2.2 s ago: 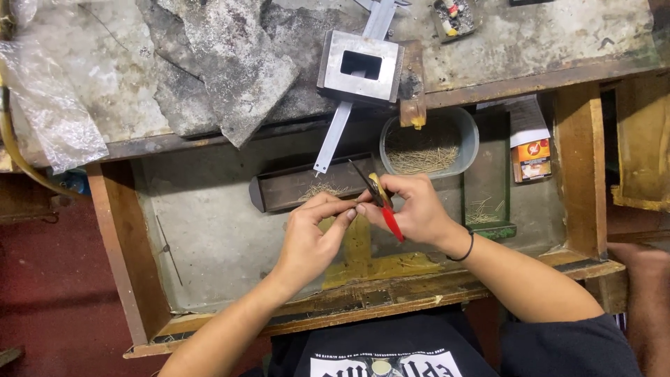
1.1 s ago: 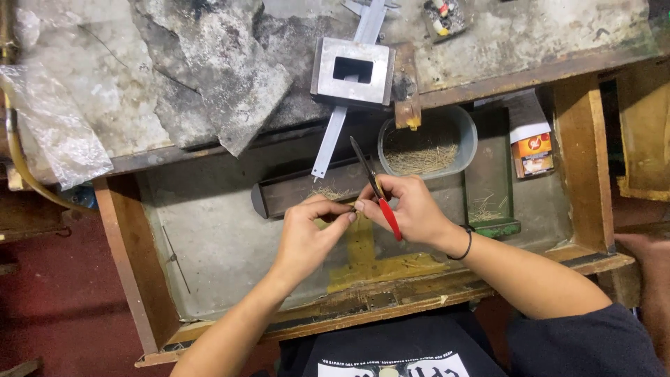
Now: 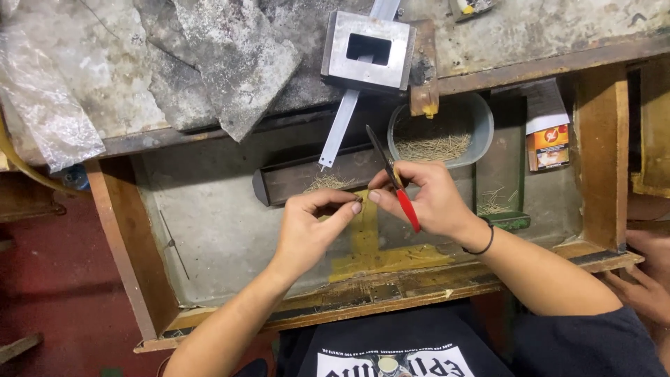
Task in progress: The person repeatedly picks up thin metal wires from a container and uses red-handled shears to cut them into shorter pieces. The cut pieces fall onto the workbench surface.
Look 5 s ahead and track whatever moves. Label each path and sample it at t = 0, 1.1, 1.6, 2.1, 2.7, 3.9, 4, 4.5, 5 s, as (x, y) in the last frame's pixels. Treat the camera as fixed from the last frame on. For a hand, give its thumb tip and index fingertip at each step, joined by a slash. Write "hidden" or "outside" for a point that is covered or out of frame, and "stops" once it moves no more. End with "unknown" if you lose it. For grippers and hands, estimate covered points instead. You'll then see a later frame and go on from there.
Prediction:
shears with red and yellow handles: (395, 179) (390, 177) (392, 175) (393, 171) (384, 182) (379, 194) (379, 191) (402, 172) (402, 179)
thin gold wire pieces: (363, 196) (365, 200) (366, 200) (368, 201) (356, 196) (338, 192) (338, 192) (362, 201) (371, 207)
left hand: (358, 207)/(360, 197) (363, 205)/(360, 203) (364, 205)/(361, 206) (366, 207)/(365, 199) (357, 201)/(355, 197) (339, 197)/(337, 195) (341, 195)/(340, 195) (359, 204)/(357, 200) (369, 211)/(366, 207)
right hand: (369, 194)/(372, 187) (369, 194)/(372, 192) (369, 196)/(372, 192) (372, 191)/(375, 188) (377, 203)/(395, 199) (396, 212)/(406, 202) (401, 208)/(403, 198) (377, 199)/(377, 186) (376, 202)/(379, 191)

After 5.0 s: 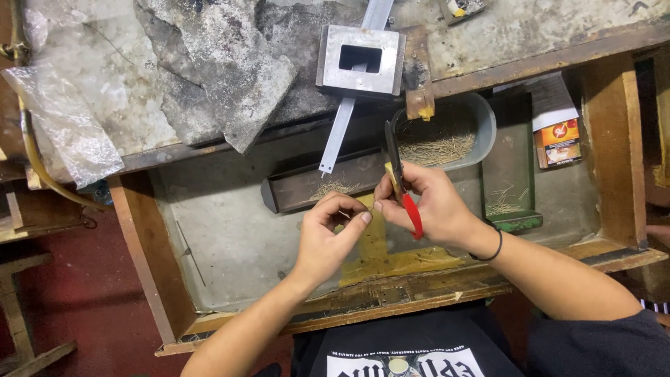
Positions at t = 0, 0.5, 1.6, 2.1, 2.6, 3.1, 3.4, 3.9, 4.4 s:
shears with red and yellow handles: (400, 181) (399, 181) (393, 191) (392, 188) (404, 166) (396, 178) (394, 180) (403, 170) (419, 144)
thin gold wire pieces: (371, 210) (369, 208) (371, 209) (370, 210) (340, 186) (368, 207) (367, 207) (367, 204) (336, 186)
left hand: (370, 214)/(367, 211) (367, 211)/(365, 212) (369, 214)/(369, 208) (367, 213)/(367, 209) (335, 191)/(339, 186) (366, 213)/(368, 209) (366, 212)/(367, 209) (367, 210)/(364, 211) (336, 193)/(330, 202)
right hand: (376, 205)/(378, 195) (374, 203)/(376, 191) (373, 206)/(376, 195) (375, 207)/(377, 198) (379, 184)/(385, 174) (371, 203)/(377, 189) (371, 203)/(375, 191) (373, 200)/(380, 188) (382, 175)/(391, 163)

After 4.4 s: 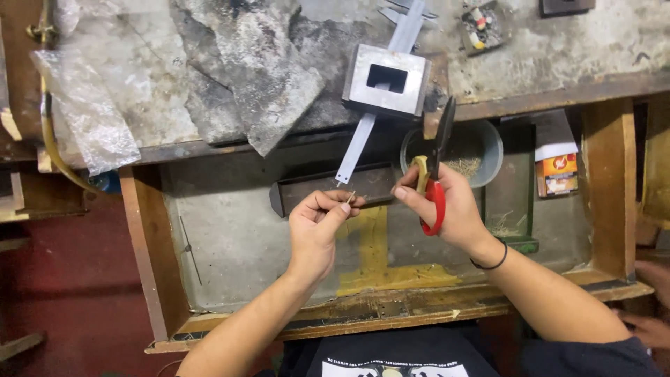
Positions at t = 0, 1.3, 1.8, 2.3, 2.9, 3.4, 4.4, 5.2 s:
shears with red and yellow handles: (434, 165) (425, 177) (428, 189) (422, 194) (413, 216) (401, 216) (392, 211) (393, 224)
left hand: (349, 204)/(343, 212) (343, 198)/(338, 204) (343, 198)/(336, 203) (342, 199)/(337, 203) (341, 197)/(336, 201) (341, 197)/(336, 199) (338, 199)/(334, 202) (341, 207)/(335, 213)
right hand: (396, 191)/(404, 181) (393, 203)/(399, 193) (414, 215)/(428, 194) (419, 218)/(431, 198) (411, 243)/(420, 228) (396, 240)/(403, 228) (384, 235)/(394, 224) (387, 245)/(405, 239)

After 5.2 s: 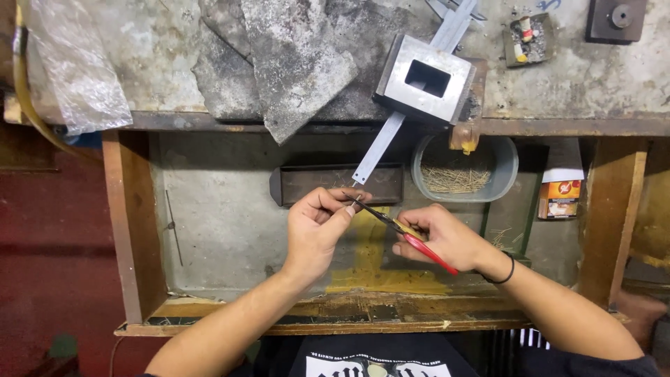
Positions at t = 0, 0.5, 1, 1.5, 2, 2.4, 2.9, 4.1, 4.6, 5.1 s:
shears with red and yellow handles: (401, 229) (396, 234) (388, 224) (377, 275) (374, 293) (385, 293) (381, 294) (385, 293) (385, 296) (417, 270)
thin gold wire pieces: hidden hidden hidden hidden hidden hidden hidden hidden (510, 205) (393, 206)
left hand: (354, 207)/(346, 213) (353, 212)/(345, 219) (352, 204)/(349, 210) (396, 241)/(391, 236) (540, 246)/(530, 244) (537, 244)/(527, 242) (458, 177)/(470, 174) (487, 181)/(483, 175) (505, 208)/(511, 202) (392, 212)/(392, 205)
right hand: (392, 250)/(412, 246) (394, 253)/(413, 251) (386, 240)/(407, 244) (393, 294)/(399, 279) (391, 304)/(400, 293) (401, 303)/(408, 294) (401, 306)/(403, 284) (406, 305)/(409, 282) (408, 307)/(409, 283) (428, 286)/(429, 254)

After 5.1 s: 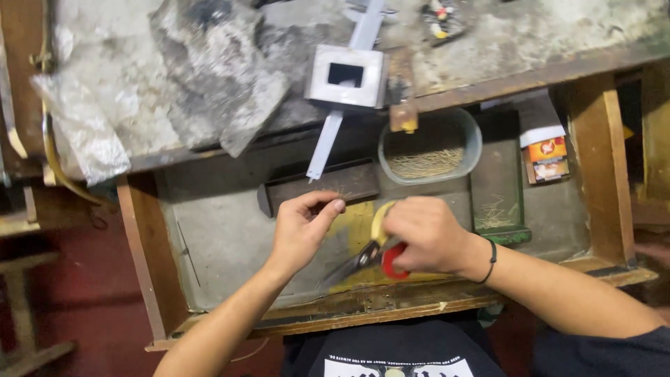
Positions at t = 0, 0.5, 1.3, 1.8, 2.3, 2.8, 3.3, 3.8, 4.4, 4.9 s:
shears with red and yellow handles: (375, 252) (326, 226) (328, 239) (329, 236) (328, 236) (349, 216) (371, 201) (395, 227) (389, 213) (375, 186)
thin gold wire pieces: (341, 196) (323, 208) (325, 214) (323, 213) (326, 214) (330, 212) (337, 227) (339, 255) (342, 259) (336, 218)
left hand: (340, 201)/(342, 195) (322, 209)/(329, 208) (330, 219)/(335, 213) (327, 215)/(329, 205) (332, 220)/(334, 210) (326, 219)/(325, 218) (333, 233)/(333, 234) (340, 259)/(332, 261) (348, 277)/(339, 266) (335, 224)/(330, 224)
right hand: (383, 265)/(389, 236) (326, 228)/(327, 194) (318, 225)/(314, 204) (318, 218)/(314, 201) (315, 222)/(315, 203) (322, 221)/(327, 201) (337, 225)/(349, 216) (342, 246)/(363, 236) (341, 249)/(357, 236) (338, 213)/(351, 205)

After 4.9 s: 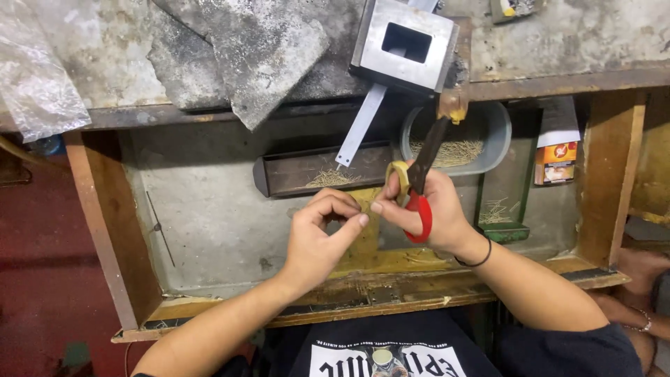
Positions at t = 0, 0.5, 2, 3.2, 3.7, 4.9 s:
shears with red and yellow handles: (418, 178) (428, 159) (411, 174) (411, 199) (411, 199) (399, 197)
thin gold wire pieces: (367, 210) (338, 176) stops
left hand: (366, 217)/(359, 217) (338, 185)/(330, 194) (341, 180)/(334, 184) stops
right hand: (370, 205)/(386, 197) (385, 180)/(399, 172) (403, 197)/(419, 181) (410, 227)/(419, 216) (409, 227)/(417, 214) (394, 224)/(404, 213)

